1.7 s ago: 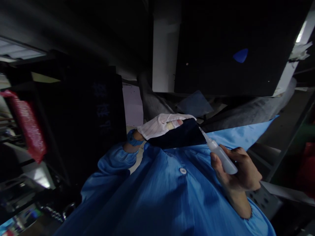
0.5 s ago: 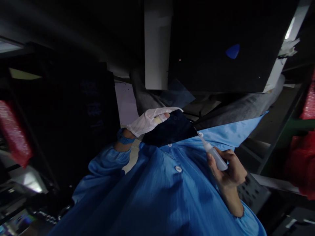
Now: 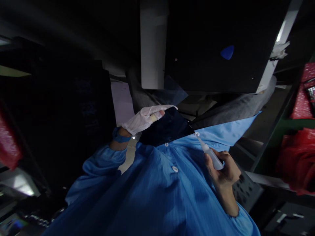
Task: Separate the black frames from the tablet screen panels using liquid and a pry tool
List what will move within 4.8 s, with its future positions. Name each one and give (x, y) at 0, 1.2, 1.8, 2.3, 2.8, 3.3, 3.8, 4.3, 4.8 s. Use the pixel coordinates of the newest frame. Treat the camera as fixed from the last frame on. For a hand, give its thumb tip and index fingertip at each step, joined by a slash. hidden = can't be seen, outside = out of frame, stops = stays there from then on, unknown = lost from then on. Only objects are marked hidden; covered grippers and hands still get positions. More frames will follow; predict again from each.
translucent squeeze bottle: (212, 156) (251, 60) stops
tablet screen panel with black frame: (166, 128) (179, 143) (188, 151) (190, 156) (190, 156) (188, 156) (187, 156) stops
left hand: (166, 110)/(174, 109) (194, 136)/(205, 134) (200, 148)/(197, 147) (200, 155)/(191, 156) (201, 153)/(190, 158) (200, 153)/(188, 157) (201, 155)/(188, 161) (200, 158)/(191, 162) (203, 158)/(194, 159)
right hand: (206, 153)/(209, 156) (266, 63)/(300, 33) (223, 151)/(228, 157) (234, 166)/(224, 170) (233, 164)/(222, 168) (220, 162)/(218, 166) (219, 163)/(216, 169) (215, 164)/(212, 170) (215, 162)/(212, 170)

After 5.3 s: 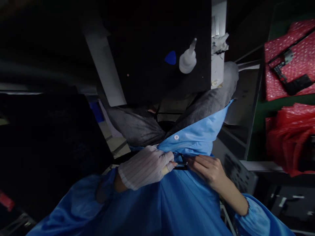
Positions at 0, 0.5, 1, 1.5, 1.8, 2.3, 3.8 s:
left hand: (172, 162)/(169, 163) (170, 161)/(167, 163) (171, 157)/(168, 163) (171, 157)/(168, 163) (173, 156)/(168, 163) (172, 155)/(167, 163) (167, 154)/(162, 159)
right hand: (189, 162)/(187, 166) (190, 159)/(186, 163) (191, 160)/(186, 161) (189, 159)/(184, 159) (189, 158)/(185, 159) (187, 158)/(184, 158) (184, 153)/(183, 157)

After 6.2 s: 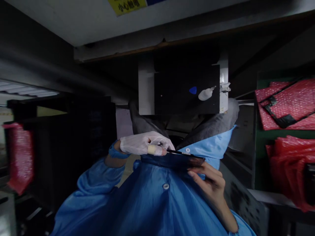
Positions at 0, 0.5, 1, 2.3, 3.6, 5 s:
left hand: (171, 153)/(171, 157) (188, 154)/(172, 157) (186, 151)/(172, 154) (181, 146)/(161, 147) (187, 155)/(167, 158) (185, 146)/(192, 156)
right hand: (188, 169)/(186, 172) (188, 171)/(186, 173) (187, 171)/(184, 171) (197, 157)/(198, 163) (203, 169)/(203, 169) (200, 158)/(203, 163)

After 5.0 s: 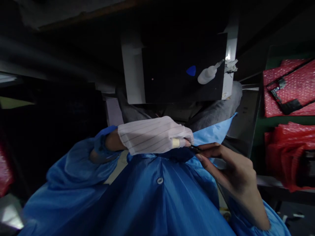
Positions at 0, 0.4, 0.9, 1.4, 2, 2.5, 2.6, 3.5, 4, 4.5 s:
translucent squeeze bottle: (208, 75) (208, 75) (208, 75) (208, 75) (208, 75) (208, 75) (208, 75) (208, 75) (208, 75) (199, 127)
tablet screen panel with black frame: (168, 153) (168, 153) (168, 152) (167, 150) (167, 147) (168, 146) (168, 146) (164, 141) (153, 136) (149, 134)
left hand: (181, 140)/(189, 150) (191, 142)/(182, 150) (193, 139)/(183, 146) (188, 138)/(182, 143) (192, 131)/(181, 138) (193, 131)/(180, 137) (193, 131)/(180, 136) (183, 119)/(173, 125) (167, 110)/(155, 116) (158, 107)/(143, 111)
right hand: (198, 153)/(201, 159) (198, 155)/(202, 160) (197, 153)/(198, 158) (195, 153)/(194, 159) (192, 154)/(193, 159) (192, 153)/(193, 158) (192, 153)/(192, 158) (188, 151)/(189, 148) (199, 86)/(225, 62) (195, 134)/(198, 122)

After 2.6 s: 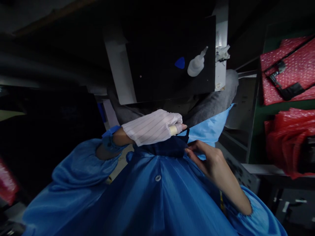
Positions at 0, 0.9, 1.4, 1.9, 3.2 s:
translucent squeeze bottle: (196, 65) (196, 65) (196, 65) (190, 123) (182, 152)
tablet screen panel with black frame: (161, 144) (157, 139) (147, 135) (143, 134) (144, 135)
left hand: (185, 127)/(172, 134) (175, 116)/(164, 123) (158, 107)/(146, 114) (149, 105)/(134, 111) (149, 103)/(132, 110)
right hand: (186, 150)/(187, 154) (183, 148)/(184, 144) (189, 79)/(214, 48) (186, 130)/(190, 118) (176, 148)/(180, 150)

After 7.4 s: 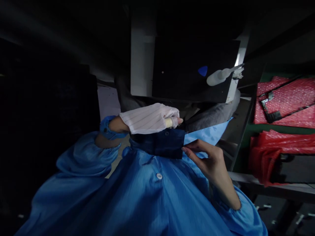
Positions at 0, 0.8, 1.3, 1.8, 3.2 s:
right hand: (182, 147)/(183, 151) (185, 149)/(186, 155) (182, 153)/(184, 158) (184, 154)/(185, 160) (182, 160)/(183, 167)

